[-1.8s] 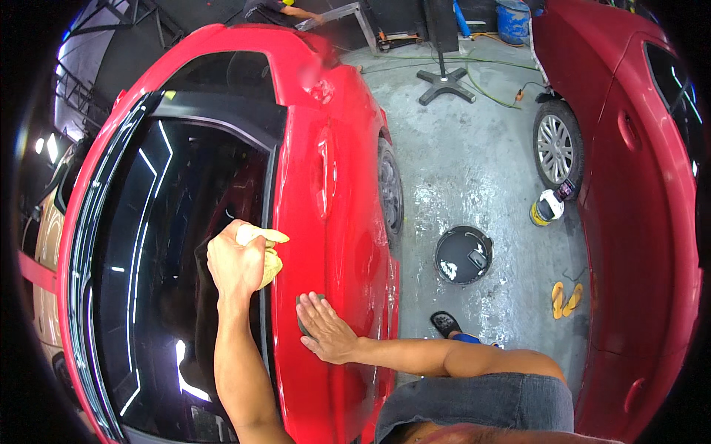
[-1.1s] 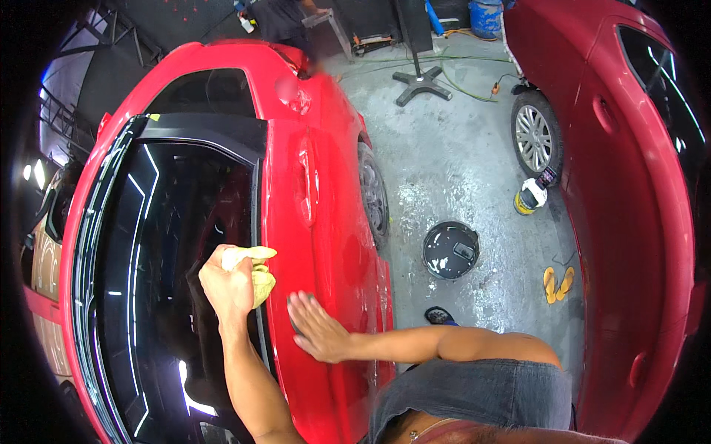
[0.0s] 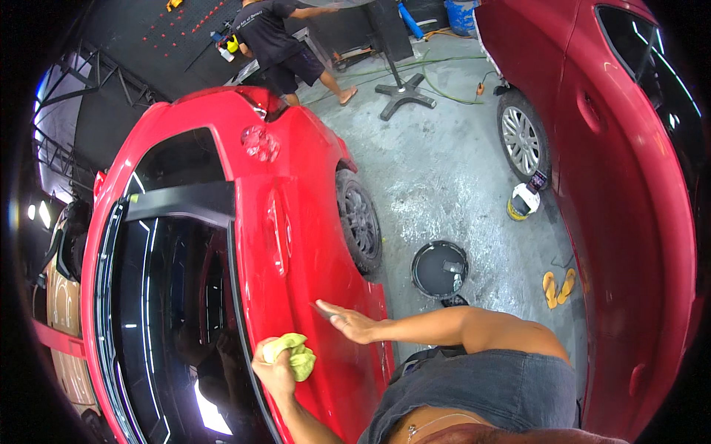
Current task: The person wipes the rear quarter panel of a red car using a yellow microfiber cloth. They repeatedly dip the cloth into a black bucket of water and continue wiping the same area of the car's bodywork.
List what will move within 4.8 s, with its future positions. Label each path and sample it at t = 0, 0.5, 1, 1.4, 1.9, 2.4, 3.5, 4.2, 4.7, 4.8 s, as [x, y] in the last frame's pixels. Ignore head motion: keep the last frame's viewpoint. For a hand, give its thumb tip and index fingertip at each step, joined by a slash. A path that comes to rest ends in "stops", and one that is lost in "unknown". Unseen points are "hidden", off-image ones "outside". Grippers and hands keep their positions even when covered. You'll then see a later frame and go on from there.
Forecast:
yellow microfiber cloth: [293, 355] [333, 316] [363, 305] [412, 292] [436, 283] [432, 275] [217, 192] [219, 178] [217, 166] [217, 168]
dark gray sanding pad: [324, 312] [422, 255] [497, 202] hidden hidden hidden hidden hidden hidden hidden
left hand: [283, 352]/[279, 342] [332, 321]/[318, 304] [358, 316]/[341, 291] [415, 291]/[404, 283] [448, 286]/[436, 279] [426, 279]/[428, 269] [215, 181]/[216, 176] [215, 171]/[216, 165] [215, 156]/[216, 156] [217, 156]/[218, 156]
right hand: [330, 318]/[319, 301] [421, 240]/[420, 231] [496, 205]/[504, 186] [445, 246]/[441, 247] [447, 273]/[437, 266] [444, 247]/[442, 241] [236, 204]/[249, 179] [241, 181]/[259, 168] [231, 214]/[241, 186] [233, 202]/[243, 176]

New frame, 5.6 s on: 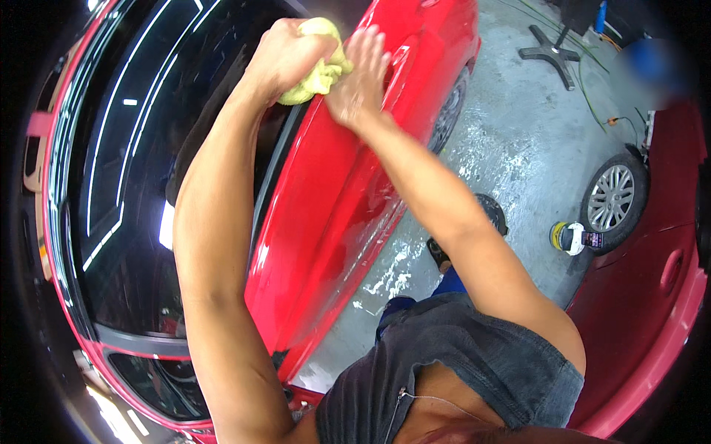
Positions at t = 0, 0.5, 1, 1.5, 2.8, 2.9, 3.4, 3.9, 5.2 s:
yellow microfiber cloth: [319, 62] [252, 259] [232, 312] [225, 344] [214, 345] [211, 343] [230, 265] [329, 36] [391, 1]
dark gray sanding pad: hidden hidden hidden hidden hidden [286, 271] [283, 222] hidden hidden
left hand: [319, 51]/[319, 53] [249, 255]/[244, 240] [224, 313]/[226, 300] [222, 337]/[223, 329] [205, 342]/[208, 335] [203, 339]/[207, 335] [220, 259]/[229, 244] [325, 18]/[331, 22] outside
right hand: [320, 78]/[352, 43] [254, 280]/[263, 253] [247, 316]/[253, 295] [252, 351]/[244, 335] [261, 326]/[250, 309] [273, 280]/[282, 257] [275, 229]/[292, 194] [360, 7]/[391, 3] [408, 70]/[416, 50]

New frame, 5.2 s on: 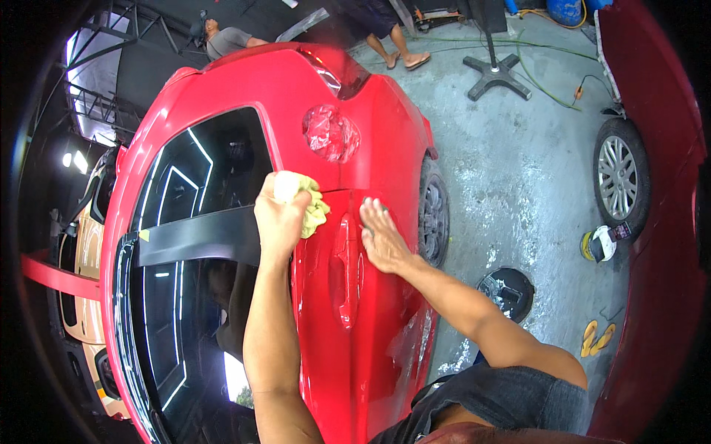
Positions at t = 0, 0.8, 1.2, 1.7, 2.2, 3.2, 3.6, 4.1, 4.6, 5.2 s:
yellow microfiber cloth: [308, 204] [382, 173] [435, 255] [332, 333] [325, 347] [319, 354] [331, 336] [337, 332] [333, 354] [270, 229]
dark gray sanding pad: hidden hidden [493, 240] [362, 236] [362, 222] [361, 220] [362, 201] [362, 212] [357, 193] [322, 219]
left hand: [306, 194]/[304, 181] [389, 180]/[380, 179] [430, 235]/[425, 236] [301, 330]/[323, 304] [287, 350]/[306, 314] [282, 353]/[308, 321] [292, 339]/[313, 305] [296, 333]/[319, 304] [306, 357]/[310, 313] [260, 209]/[265, 215]
right hand: [366, 231]/[365, 204] [501, 254]/[502, 242] [499, 234]/[502, 220] [365, 248]/[361, 219] [363, 230]/[356, 201] [366, 235]/[363, 207] [363, 227]/[359, 196] [365, 237]/[359, 210] [362, 206]/[355, 184] [288, 258]/[298, 220]

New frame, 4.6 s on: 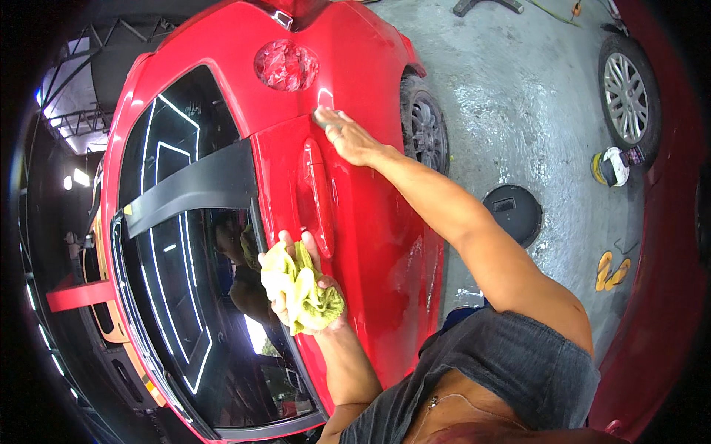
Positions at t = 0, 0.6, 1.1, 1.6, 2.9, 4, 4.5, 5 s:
yellow microfiber cloth: [300, 289] [230, 172] [234, 137] [231, 140] [261, 176] [309, 356] [422, 282] [492, 210]
dark gray sanding pad: [320, 120] [283, 151] [287, 129] [305, 125] [344, 174] [359, 321] [470, 255] hidden
left hand: [272, 294]/[273, 248] [216, 157]/[224, 161] [231, 117]/[226, 113] [226, 115]/[224, 116] [254, 168]/[250, 159] [293, 354]/[292, 347] [423, 280]/[418, 265] [493, 219]/[492, 201]
right hand: [326, 132]/[318, 111] [256, 198]/[260, 158] [258, 169]/[265, 133] [267, 135]/[287, 110] [347, 189]/[341, 159] [363, 337]/[353, 319] [467, 259]/[471, 243] [504, 222]/[509, 200]

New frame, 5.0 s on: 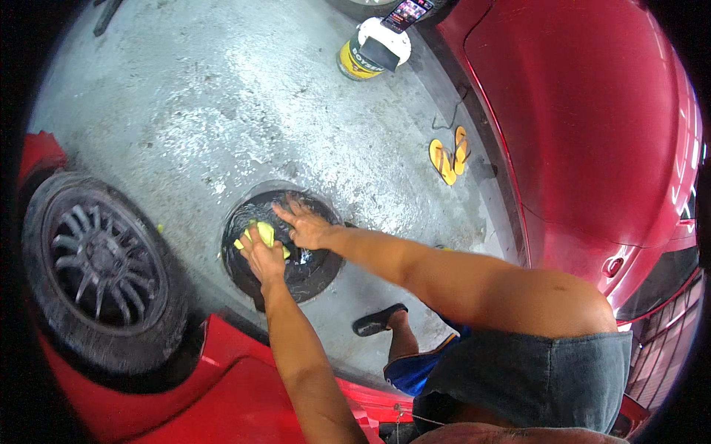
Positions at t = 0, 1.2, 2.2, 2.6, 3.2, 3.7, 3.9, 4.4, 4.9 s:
yellow microfiber cloth: [261, 238] hidden hidden hidden hidden hidden hidden outside outside
right hand: [291, 235]/[272, 203] outside unknown

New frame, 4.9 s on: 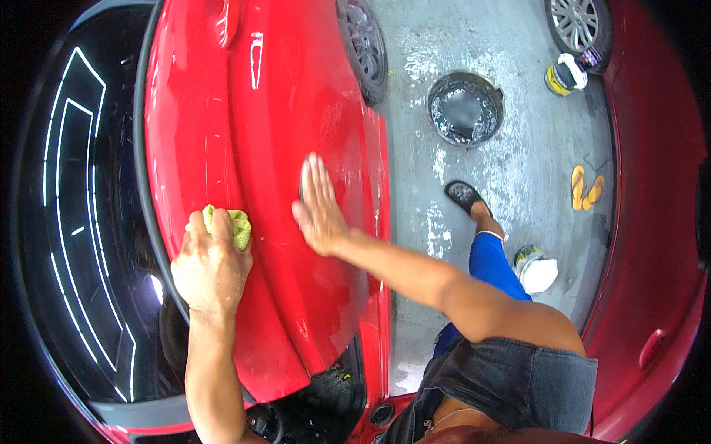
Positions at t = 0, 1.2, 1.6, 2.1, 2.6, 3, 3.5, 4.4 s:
yellow microfiber cloth: [230, 225] [254, 319] [229, 277] [251, 340] [275, 332] [266, 322] [300, 250] [316, 251]
left hand: [239, 239]/[222, 223] [264, 323]/[242, 315] [244, 278]/[225, 274] [259, 339]/[244, 339] [285, 324]/[255, 324] [283, 322]/[254, 320] [312, 250]/[295, 244] [322, 249]/[302, 239]
right hand: [293, 202]/[311, 162] [330, 274]/[343, 244] [346, 73]/[356, 65] [359, 282]/[367, 268] [362, 113]/[369, 98] [363, 273]/[372, 261] [361, 139]/[370, 129] [370, 159]/[374, 150]

